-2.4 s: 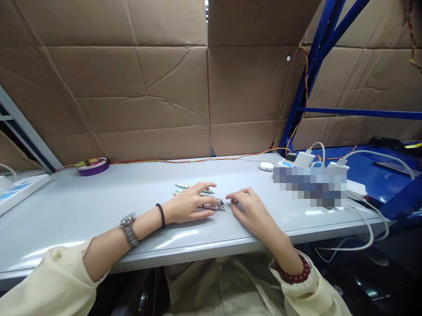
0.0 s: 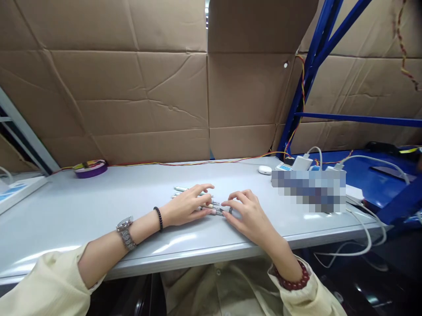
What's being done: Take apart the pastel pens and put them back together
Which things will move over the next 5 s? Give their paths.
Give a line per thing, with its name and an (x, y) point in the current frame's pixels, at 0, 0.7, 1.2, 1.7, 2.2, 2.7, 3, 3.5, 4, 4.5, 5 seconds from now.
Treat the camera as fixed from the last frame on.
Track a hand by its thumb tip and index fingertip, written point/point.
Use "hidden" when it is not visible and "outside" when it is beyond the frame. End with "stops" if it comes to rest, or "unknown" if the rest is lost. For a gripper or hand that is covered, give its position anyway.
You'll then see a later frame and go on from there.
pink pen: hidden (209, 205) (187, 188) (192, 186) (195, 183) (193, 182) (192, 184) (210, 198) (211, 201) stops
silver pen tip: hidden hidden hidden hidden hidden hidden (228, 210) (238, 194) (224, 202) (227, 203) (228, 202)
left hand: (213, 211)/(209, 209) (211, 202)/(211, 204) (186, 173)/(192, 181) (193, 174)/(196, 189) (196, 178)/(196, 189) (197, 178)/(194, 178) (197, 177)/(194, 178) (208, 199)/(211, 200) (209, 200)/(211, 201) (212, 205)/(213, 206) (213, 203)/(214, 204)
right hand: (226, 212)/(222, 208) (227, 210)/(226, 212) (217, 214)/(208, 210) (219, 214)/(216, 213) (224, 207)/(216, 202) (225, 210)/(219, 207) (223, 209)/(220, 203) (241, 199)/(240, 195) (230, 206)/(226, 203) (229, 204)/(224, 202) (225, 206)/(223, 194)

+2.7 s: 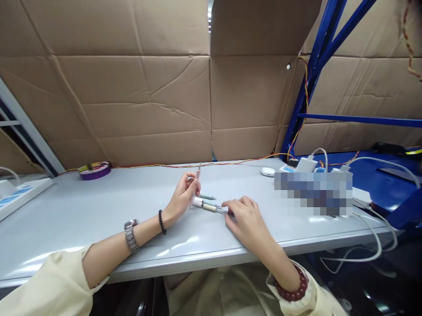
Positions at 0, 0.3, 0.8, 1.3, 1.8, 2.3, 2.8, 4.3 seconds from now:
pink pen: (196, 184) (195, 186) (213, 200) (214, 203) (216, 205) (217, 204) (217, 204) (183, 182)
silver pen tip: hidden (231, 212) (242, 196) (228, 204) (231, 206) (232, 204) (231, 205) hidden
left hand: (201, 179)/(197, 180) (200, 179)/(197, 180) (212, 201)/(214, 202) (212, 203)/(215, 204) (216, 207)/(216, 208) (216, 206)/(217, 206) (216, 205)/(214, 205) (166, 156)/(172, 183)
right hand: (229, 213)/(222, 209) (227, 211)/(223, 205) (245, 202)/(245, 197) (234, 208)/(229, 205) (233, 207)/(227, 205) (229, 209)/(226, 196) (228, 208)/(226, 206) (232, 209)/(229, 219)

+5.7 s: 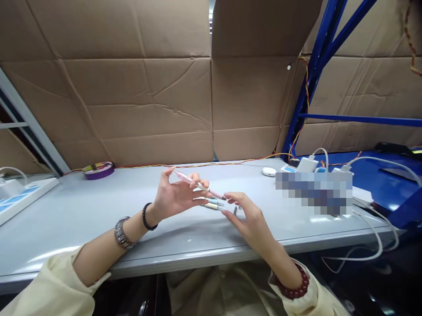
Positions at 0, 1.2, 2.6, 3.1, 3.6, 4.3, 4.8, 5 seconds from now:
pink pen: (199, 185) (223, 196) stops
cream pen: (208, 205) (206, 202) (214, 206) (215, 203) (215, 205) (213, 197) (210, 193) (211, 192)
left hand: (180, 168)/(189, 188) (205, 202)/(206, 203) (217, 205)/(223, 206) (216, 204)/(222, 204) (216, 207)/(221, 205) (209, 196)/(202, 192) (202, 180)/(196, 163) (204, 178)/(211, 178)
right hand: (226, 211)/(223, 197) (229, 211)/(234, 208) (235, 208)/(230, 204) (232, 207)/(230, 195) (229, 209)/(229, 202) (233, 206)/(235, 217) (227, 213)/(230, 223) (226, 214)/(230, 223)

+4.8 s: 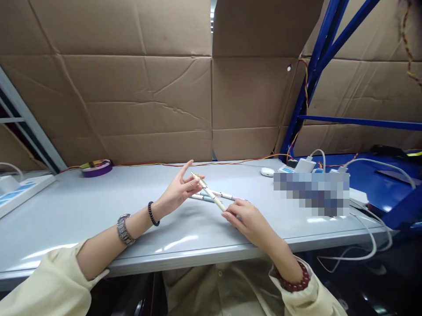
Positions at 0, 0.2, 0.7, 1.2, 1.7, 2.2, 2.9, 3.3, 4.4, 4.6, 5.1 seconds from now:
cream pen: (209, 192) (210, 191) (187, 180) (172, 228) (179, 230) (221, 199) (237, 191) stops
light blue pen: (201, 198) (201, 198) (201, 198) (201, 198) (201, 198) (201, 198) (201, 198) (201, 198) (206, 213) (209, 211) (212, 217)
silver pen tip: hidden hidden (234, 209) (234, 209) (234, 209) (234, 209) (234, 209) (234, 209) (236, 205) (243, 198) (247, 191)
left hand: (201, 179)/(195, 162) (202, 177)/(210, 178) (148, 166)/(167, 185) (133, 231)/(155, 241) (145, 228)/(157, 242) (195, 202)/(209, 198) (209, 201)/(210, 188) (205, 214)/(204, 198) (207, 213)/(206, 217) (209, 210)/(208, 216) (211, 217)/(215, 220)
right hand: (225, 212)/(228, 222) (224, 213)/(228, 222) (246, 202)/(238, 204) (236, 207)/(232, 213) (225, 219)/(221, 214) (235, 205)/(232, 203) (248, 200)/(243, 200) (250, 199)/(242, 198) (240, 204)/(235, 202) (245, 200)/(242, 197) (250, 193)/(246, 191)

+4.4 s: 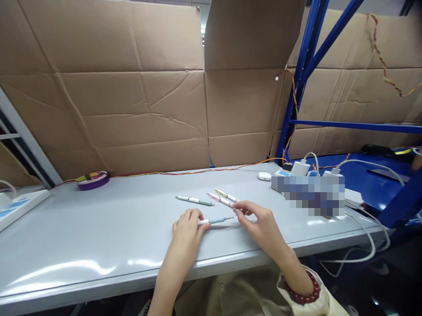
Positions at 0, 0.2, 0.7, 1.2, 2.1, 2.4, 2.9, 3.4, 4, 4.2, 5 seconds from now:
light blue pen: (205, 222) (207, 219) (210, 225) (212, 224) (215, 228) (215, 228) (217, 233) (219, 235) (217, 240) (219, 241) (217, 235)
silver pen tip: (235, 212) (241, 204) (245, 197) (252, 220) (239, 222) (237, 225) (239, 231) hidden hidden hidden hidden
left hand: (206, 221)/(205, 226) (208, 218)/(208, 225) (211, 226)/(215, 229) (212, 226)/(215, 230) (213, 230)/(217, 233) (214, 231)/(217, 234) (216, 234)/(218, 240) (217, 236)/(219, 242) (216, 240)/(216, 246) (217, 242)/(219, 247) (216, 237)/(216, 240)
right hand: (239, 211)/(234, 209) (244, 206)/(240, 203) (247, 199)/(244, 197) (255, 223)/(253, 222) (243, 226)/(239, 222) (241, 227)/(236, 224) (241, 232)/(236, 231) (239, 230)/(246, 242) (234, 247)/(244, 247) (236, 245)/(249, 251) (237, 231)/(240, 240)

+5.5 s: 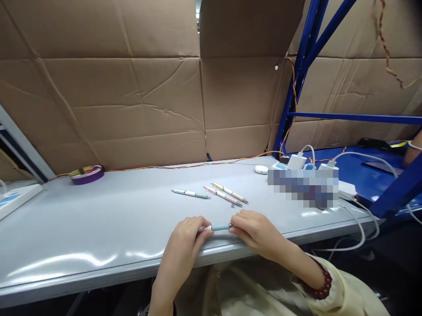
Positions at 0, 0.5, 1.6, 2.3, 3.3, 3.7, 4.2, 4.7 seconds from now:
light blue pen: (210, 228) (211, 228) (213, 228) (212, 230) (204, 224) (170, 235) (171, 239) (171, 240)
left hand: (210, 228)/(211, 234) (210, 229)/(212, 234) (213, 229)/(214, 234) (213, 230)/(213, 235) (187, 214)/(173, 200) (121, 237)/(150, 244) (135, 235)/(148, 247) (132, 238)/(148, 246)
right hand: (230, 226)/(238, 235) (231, 227)/(230, 225) (231, 226)/(244, 237) (232, 227)/(240, 236) (237, 227)/(234, 232) (238, 223)/(228, 217) (237, 223)/(228, 220) (233, 225)/(227, 225)

